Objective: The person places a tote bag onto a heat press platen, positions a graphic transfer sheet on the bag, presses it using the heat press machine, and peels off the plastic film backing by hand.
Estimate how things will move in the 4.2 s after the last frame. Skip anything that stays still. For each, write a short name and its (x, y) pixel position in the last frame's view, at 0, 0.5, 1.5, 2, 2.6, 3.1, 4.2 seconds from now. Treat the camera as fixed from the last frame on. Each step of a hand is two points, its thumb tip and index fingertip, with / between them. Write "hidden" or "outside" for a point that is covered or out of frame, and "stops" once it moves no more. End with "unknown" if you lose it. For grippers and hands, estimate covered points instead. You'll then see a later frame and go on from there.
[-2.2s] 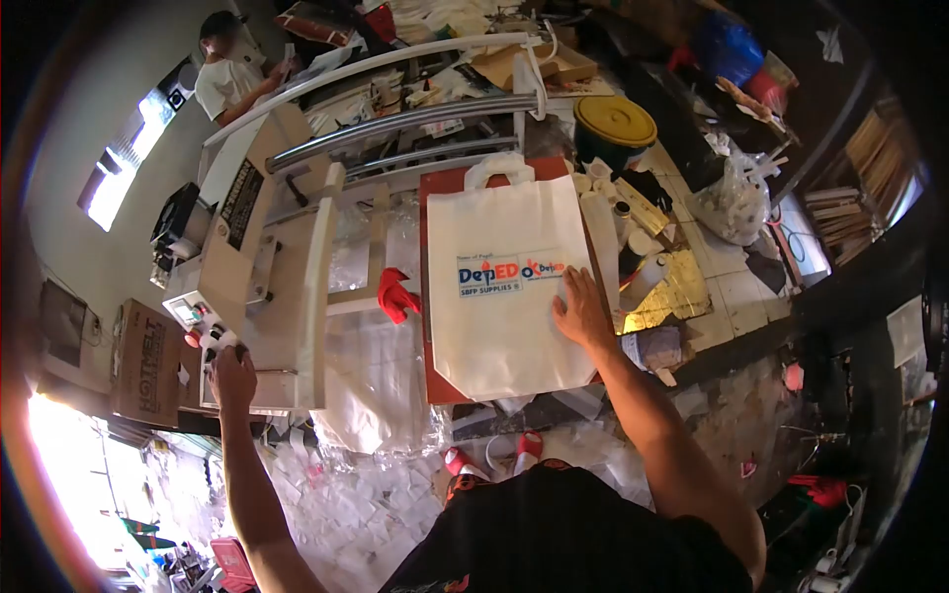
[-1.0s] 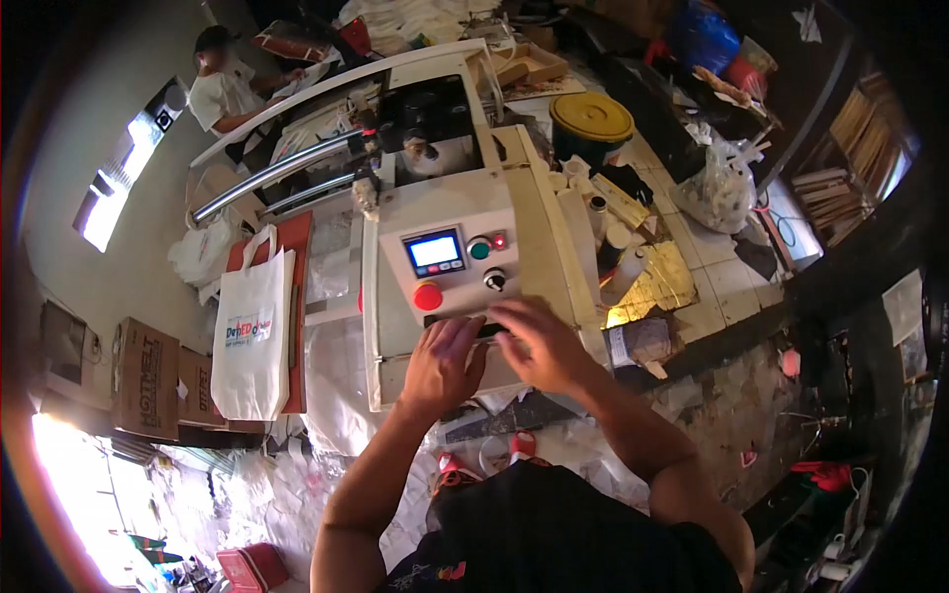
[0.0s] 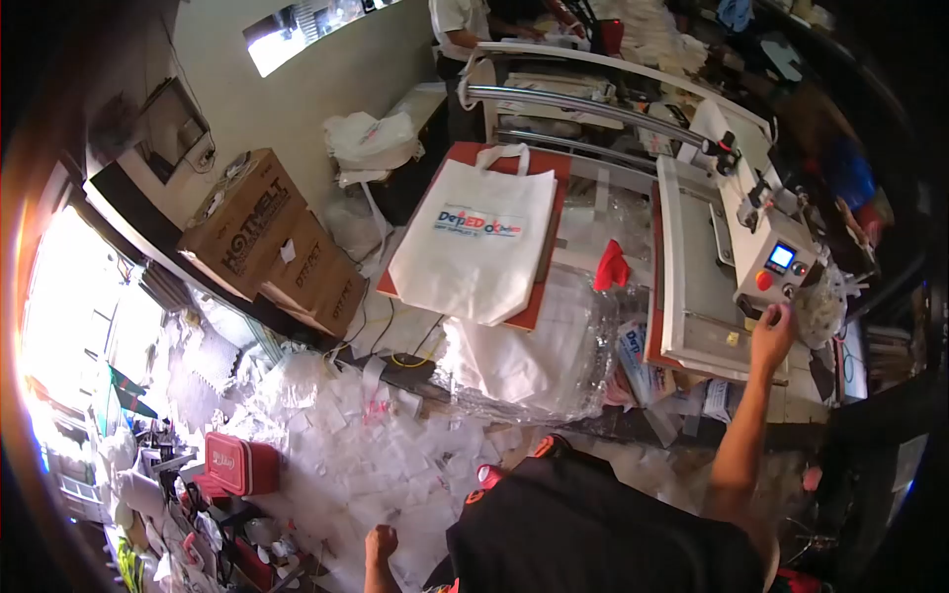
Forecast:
white tote bag: hidden hidden hidden hidden (473, 346) (543, 322) (543, 360)
clear plastic transfer film: (477, 224) (477, 224) (491, 237) (403, 271) hidden hidden hidden
left hand: (393, 524)/(391, 529) (386, 492)/(386, 494) (331, 422)/(332, 414) (325, 393)/(324, 392) (374, 353)/(388, 348) (329, 433)/(328, 431) (479, 354)/(504, 370)
right hand: (774, 302)/(779, 302) (473, 215)/(484, 187) (528, 219)/(533, 212) (394, 298)/(395, 292) (574, 409)/(577, 415) (546, 351)/(559, 353) (558, 410)/(569, 404)

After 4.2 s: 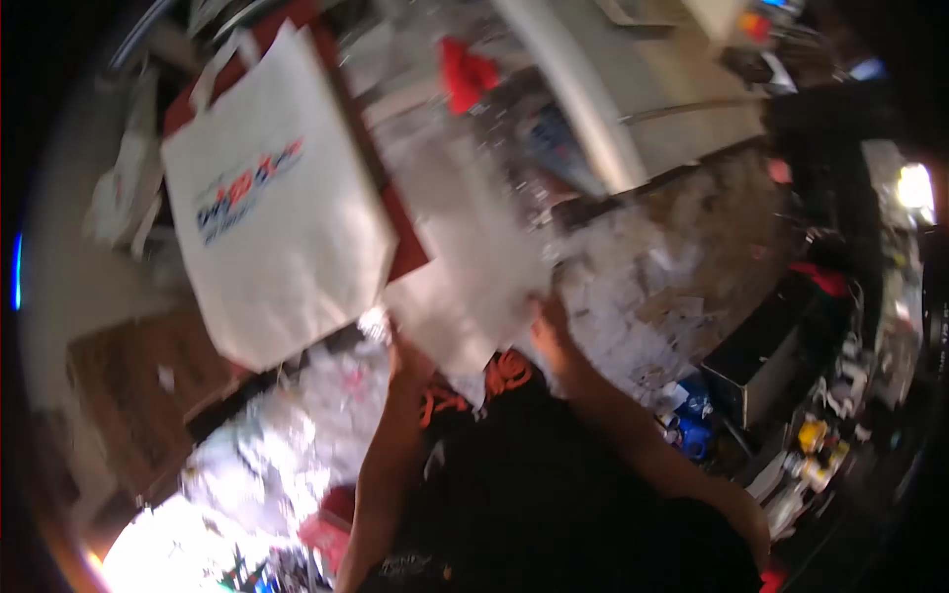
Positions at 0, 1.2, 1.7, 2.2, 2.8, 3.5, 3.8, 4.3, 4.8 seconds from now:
white tote bag: (467, 267) (464, 345) hidden hidden (157, 274) (166, 224) (152, 220) (147, 232) (142, 232)
left hand: (388, 312)/(429, 297) (394, 373)/(364, 346) (298, 413)/(297, 354) (87, 297)/(72, 276) (192, 287)/(182, 267) (240, 248)/(223, 214) stops
right hand: (525, 294)/(530, 274) (539, 321)/(532, 287) (785, 171)/(758, 132) (189, 35)/(179, 14) (315, 160)/(310, 141) (206, 124)/(210, 93) (201, 87)/(211, 72) (195, 157)/(185, 130) (172, 145)/(174, 126)

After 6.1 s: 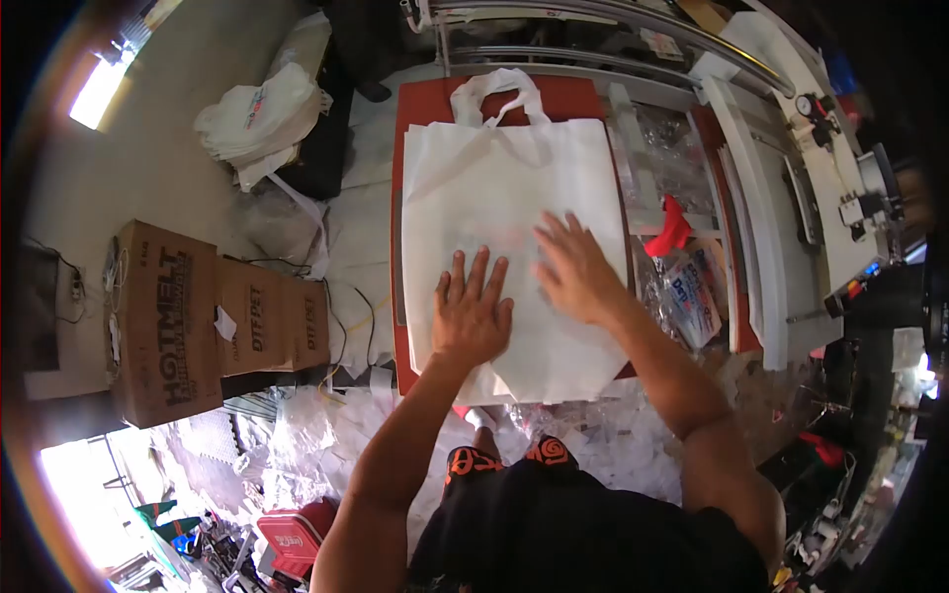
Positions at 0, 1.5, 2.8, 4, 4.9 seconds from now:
white tote bag: (513, 255) (512, 254) (551, 320) (512, 255) (517, 250)
left hand: (506, 297)/(501, 256) (421, 226)/(400, 216) (435, 309)/(415, 261) (425, 267)/(417, 241) (538, 268)/(519, 216)
right hand: (539, 255)/(538, 222) (534, 299)/(550, 246) (684, 293)/(695, 256) (615, 265)/(620, 242) (579, 143)/(591, 119)

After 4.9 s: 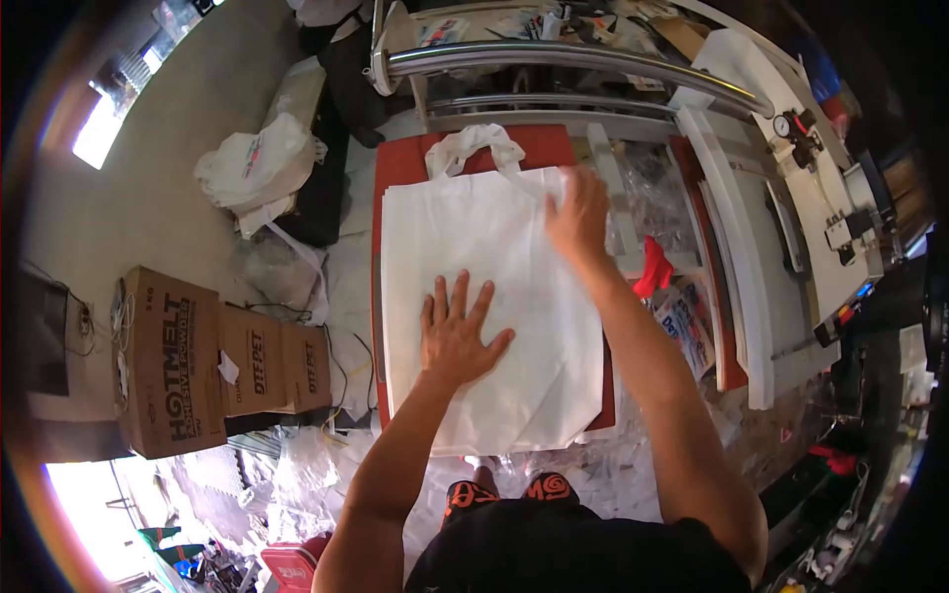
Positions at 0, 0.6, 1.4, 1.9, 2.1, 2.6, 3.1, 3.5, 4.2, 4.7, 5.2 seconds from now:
DepED logo transfer sheet: (685, 329) (685, 329) (685, 329) (685, 329) (685, 329) (685, 329) (677, 336) (682, 335) (500, 342) (477, 306) (479, 308)
left hand: (507, 329)/(487, 280) (507, 329)/(486, 282) (499, 332)/(480, 285) (365, 384)/(340, 350) (323, 436)/(301, 416) (423, 534)/(421, 528) (495, 558)/(491, 558) (539, 521)/(529, 515) (431, 353)/(434, 356) (412, 313)/(411, 318) (428, 355)/(412, 321)
right hand: (545, 201)/(556, 176) (516, 194)/(527, 165) (563, 420)/(570, 368) (564, 416)/(577, 367) (592, 426)/(613, 398) (679, 409)/(679, 408) (705, 320)/(709, 319) (697, 377)/(699, 375) (566, 337)/(566, 304) (550, 343)/(557, 307) (551, 343)/(557, 310)

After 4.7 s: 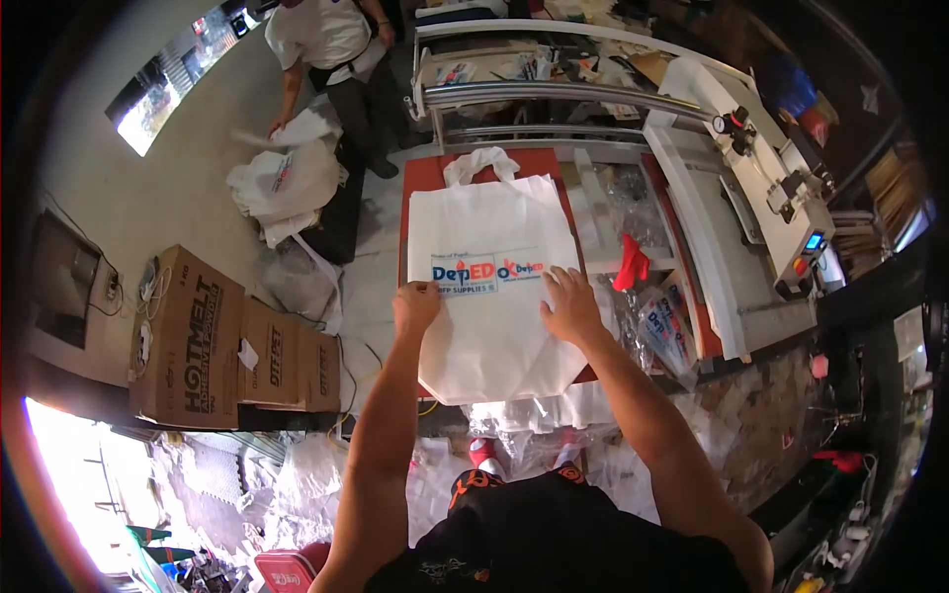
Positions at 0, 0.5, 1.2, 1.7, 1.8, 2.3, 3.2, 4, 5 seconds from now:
sliding heat press head with control panel: (764, 208) (764, 208) (764, 208) (764, 208) (764, 207) (750, 216) (578, 224) (480, 229) (480, 229)
clear plastic transfer film: hidden hidden hidden hidden hidden hidden (756, 282) (756, 282) (728, 255)
left hand: (434, 281)/(432, 288) (447, 310)/(435, 283) (445, 310)/(438, 286) (341, 360)/(328, 345) (339, 401)/(329, 389) (412, 515)/(406, 514) (423, 447)/(414, 437) (483, 543)/(480, 540) (610, 527)/(598, 531)
right hand: (544, 300)/(548, 270) (545, 302)/(549, 276) (547, 299)/(553, 275) (737, 289)/(750, 278) (778, 286)/(792, 278) (755, 290)/(767, 287) (627, 326)/(632, 315) (737, 383)/(736, 377) (755, 239)/(755, 235)

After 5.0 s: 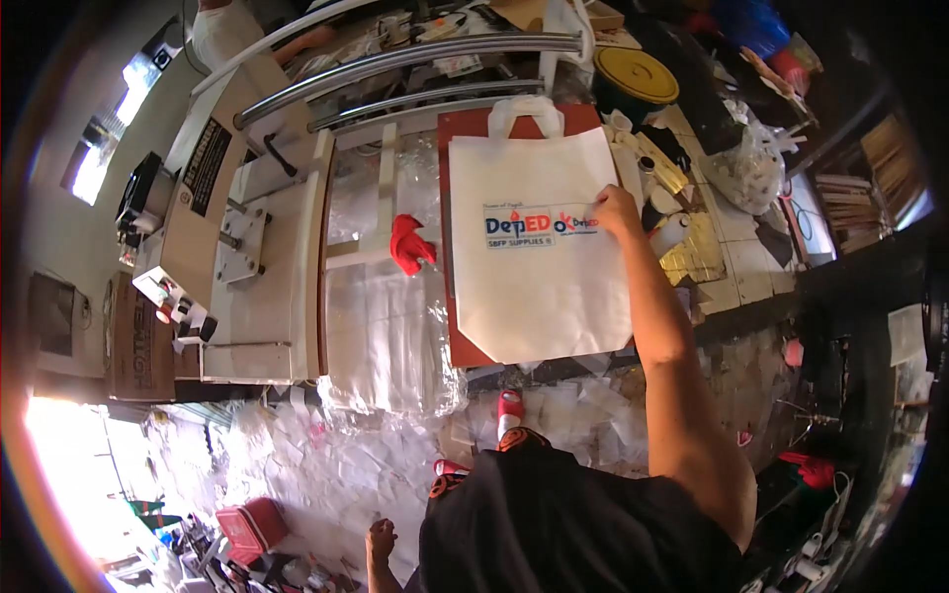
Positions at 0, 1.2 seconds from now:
left hand: (389, 518)/(388, 518) (394, 544)/(397, 541)
right hand: (597, 198)/(600, 193) (639, 289)/(647, 292)

